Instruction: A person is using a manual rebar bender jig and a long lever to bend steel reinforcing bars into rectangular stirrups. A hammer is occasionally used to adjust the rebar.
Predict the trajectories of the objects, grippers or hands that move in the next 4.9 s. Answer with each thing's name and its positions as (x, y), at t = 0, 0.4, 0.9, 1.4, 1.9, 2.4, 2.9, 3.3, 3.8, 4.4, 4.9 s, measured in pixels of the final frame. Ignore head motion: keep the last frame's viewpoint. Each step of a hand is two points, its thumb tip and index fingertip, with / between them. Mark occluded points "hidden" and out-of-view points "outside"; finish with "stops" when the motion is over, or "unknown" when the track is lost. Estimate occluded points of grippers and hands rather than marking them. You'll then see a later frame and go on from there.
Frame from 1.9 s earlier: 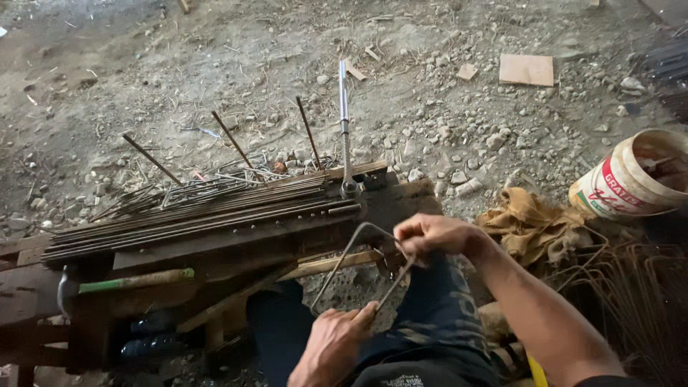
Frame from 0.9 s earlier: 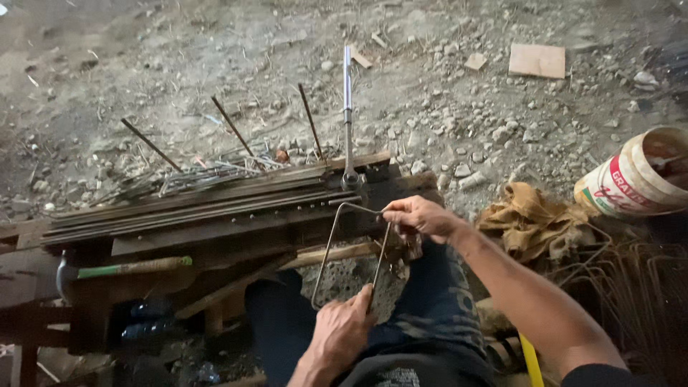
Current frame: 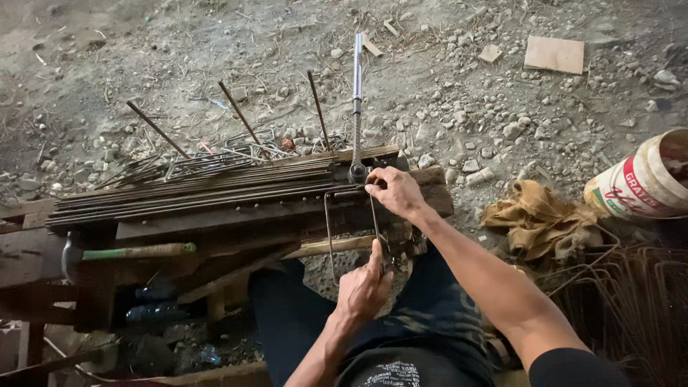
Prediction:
long steel bender lever: (357, 105) (357, 105) (357, 105) (357, 105) (357, 105) (357, 105) (355, 100) (372, 104) (449, 131) (478, 140) (501, 238)
left hand: (390, 275)/(374, 240) (391, 276)/(376, 240) (378, 270)/(371, 239) (335, 252)/(325, 223) (352, 252)/(336, 222) (386, 277)/(377, 245) (394, 280)/(379, 247) (389, 282)/(380, 249) (390, 287)/(378, 251) (388, 278)/(377, 237) (381, 271)/(370, 236)
right hand: (368, 188)/(368, 185) (376, 201)/(384, 190) (374, 209)/(375, 206) (372, 206)/(376, 205) (373, 207)/(377, 206) (373, 202)/(376, 200) (370, 136)/(345, 127) (372, 141)/(368, 142) (461, 132)/(453, 132) (484, 157)/(488, 155) (504, 240)/(511, 248)

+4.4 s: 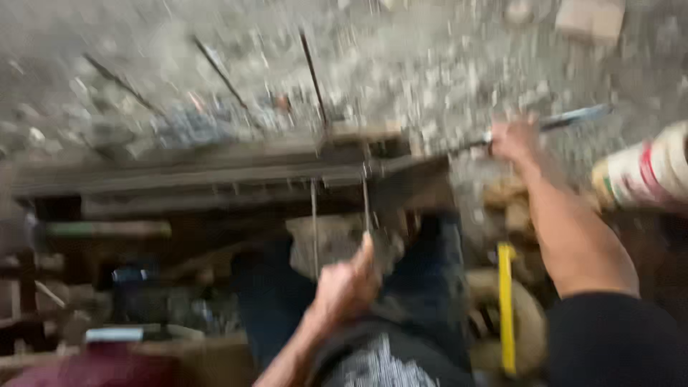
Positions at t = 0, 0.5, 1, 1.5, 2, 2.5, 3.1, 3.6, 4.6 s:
rectangular rebar stirrup: (342, 230) (336, 244) (335, 244) (336, 245) (328, 238) (292, 216) (309, 278) (359, 273) (343, 269)
long steel bender lever: (489, 140) (501, 250) (502, 217) (493, 269) (505, 241) (504, 230) (356, 89) stops
left hand: (375, 289)/(367, 244) (367, 284)/(359, 244) (371, 282)/(363, 242) (372, 290)/(365, 251) (366, 256)/(364, 236) (230, 186)/(246, 192) (241, 258)/(256, 263) (300, 294)/(313, 300) (311, 299)/(331, 274)
right hand: (495, 158)/(499, 155) (505, 252)/(511, 261) (506, 228)/(511, 229) (475, 283)/(501, 294) (507, 248)/(512, 259) (478, 238)/(491, 224) (361, 251)/(364, 270) (387, 209)/(381, 232) (377, 261)/(365, 257)

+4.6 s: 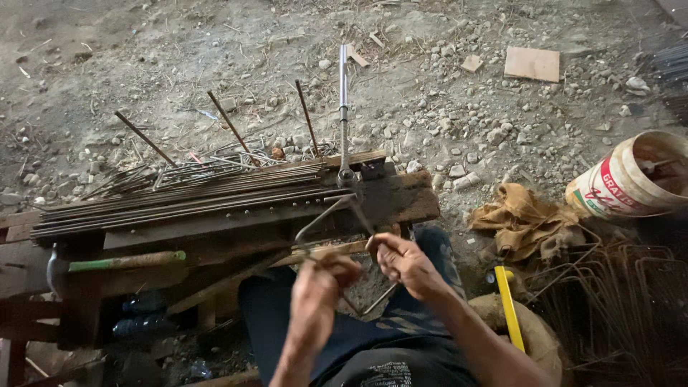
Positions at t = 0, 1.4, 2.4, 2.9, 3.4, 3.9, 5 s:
rectangular rebar stirrup: (349, 256) (331, 247) (347, 193) (251, 105) hidden hidden hidden
left hand: (326, 277)/(341, 258) (253, 237)/(275, 252) (276, 283)/(280, 265) (275, 309)/(281, 303) (272, 307)/(280, 302) (269, 307)/(275, 299) (261, 302)/(268, 292)
right hand: (378, 249)/(367, 248) (384, 261)/(375, 258) (382, 194)/(372, 185) (312, 129)/(306, 124) (283, 162)/(282, 165) (273, 170)/(286, 168) (252, 172)/(263, 171)

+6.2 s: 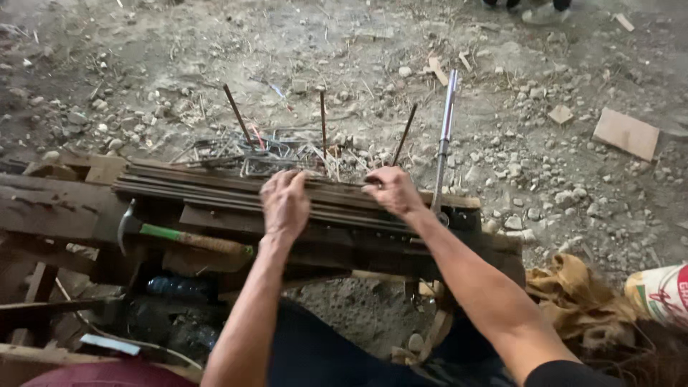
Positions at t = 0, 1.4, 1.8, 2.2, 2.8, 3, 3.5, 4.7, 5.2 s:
green-handled claw hammer: (178, 236) (178, 236) (178, 236) (178, 236) (181, 240) (178, 246) (413, 334) (584, 301) (532, 298)
straight steel rod: hidden hidden (291, 215) (336, 281) (365, 359) (367, 359) (399, 348) (417, 333) (413, 334)
left hand: (303, 189)/(307, 176) (297, 201)/(297, 197) (314, 207)/(313, 198) (324, 287)/(324, 288) (347, 379)/outside (348, 381)/outside (376, 379)/(388, 380) (404, 350)/(412, 355) (402, 362)/(405, 358)
right hand: (362, 196)/(366, 187) (372, 213)/(376, 209) (398, 221)/(398, 214) (435, 250)/(436, 227) (233, 257)/(223, 244) (225, 264)/(225, 249) (419, 370)/(427, 370) (552, 327)/(543, 333) (528, 320)/(529, 330)

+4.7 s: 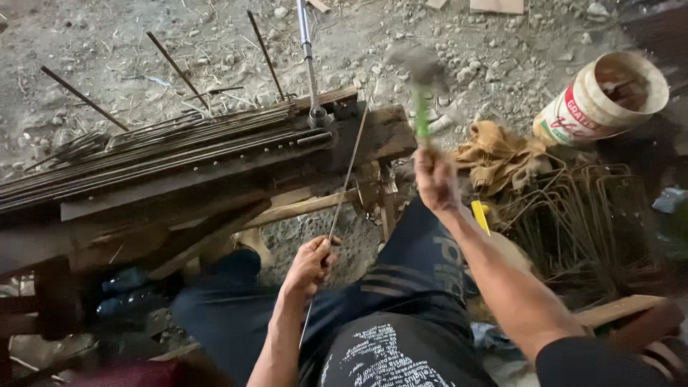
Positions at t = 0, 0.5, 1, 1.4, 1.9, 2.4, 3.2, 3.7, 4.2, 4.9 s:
green-handled claw hammer: (423, 118) (400, 143) (409, 149) (407, 148) (451, 157) (488, 99) (397, 141) (404, 143) (487, 95) (402, 138)
straight steel rod: (334, 224) (335, 227) (342, 217) (341, 214) (353, 186) (357, 171) (360, 158) (361, 165) (365, 150) (358, 172)
left hand: (328, 242)/(338, 244) (332, 254)/(336, 250) (334, 262)/(334, 259) (313, 302)/(319, 301) (339, 244)/(341, 243) (342, 205)/(349, 208) (344, 218)/(347, 221) (341, 232)/(346, 239) (338, 216)/(348, 220) (331, 244)/(337, 252)
right hand: (417, 156)/(417, 167) (407, 165)/(416, 175) (413, 174)/(421, 187) (412, 174)/(419, 189) (454, 192)/(451, 206) (468, 149)/(447, 169) (412, 177)/(421, 188) (411, 180)/(420, 189) (459, 151)/(445, 159) (417, 169)/(422, 187)

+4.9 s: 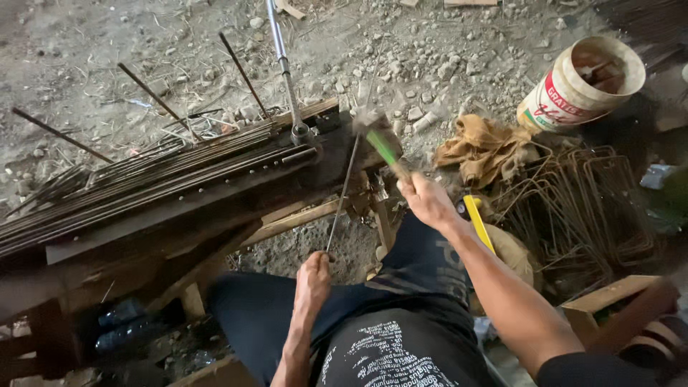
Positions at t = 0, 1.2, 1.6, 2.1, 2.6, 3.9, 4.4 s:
green-handled claw hammer: (385, 151) (450, 194) (453, 148) (397, 142) (397, 156) (412, 115) (416, 118)
straight steel rod: (346, 183) (358, 200) (353, 180) (351, 197) (346, 206) (337, 214) (334, 220)
left hand: (326, 258)/(333, 265) (354, 252)/(364, 253) (338, 254)/(349, 256) (330, 267)/(332, 278) (319, 302)/(328, 307) (306, 325)/(304, 325) (306, 324)/(301, 330)
right hand: (404, 177)/(411, 195) (453, 231)/(449, 240) (459, 194)/(448, 217) (410, 171)/(414, 188) (408, 187)/(414, 202) (421, 164)/(419, 176) (422, 170)/(417, 165)

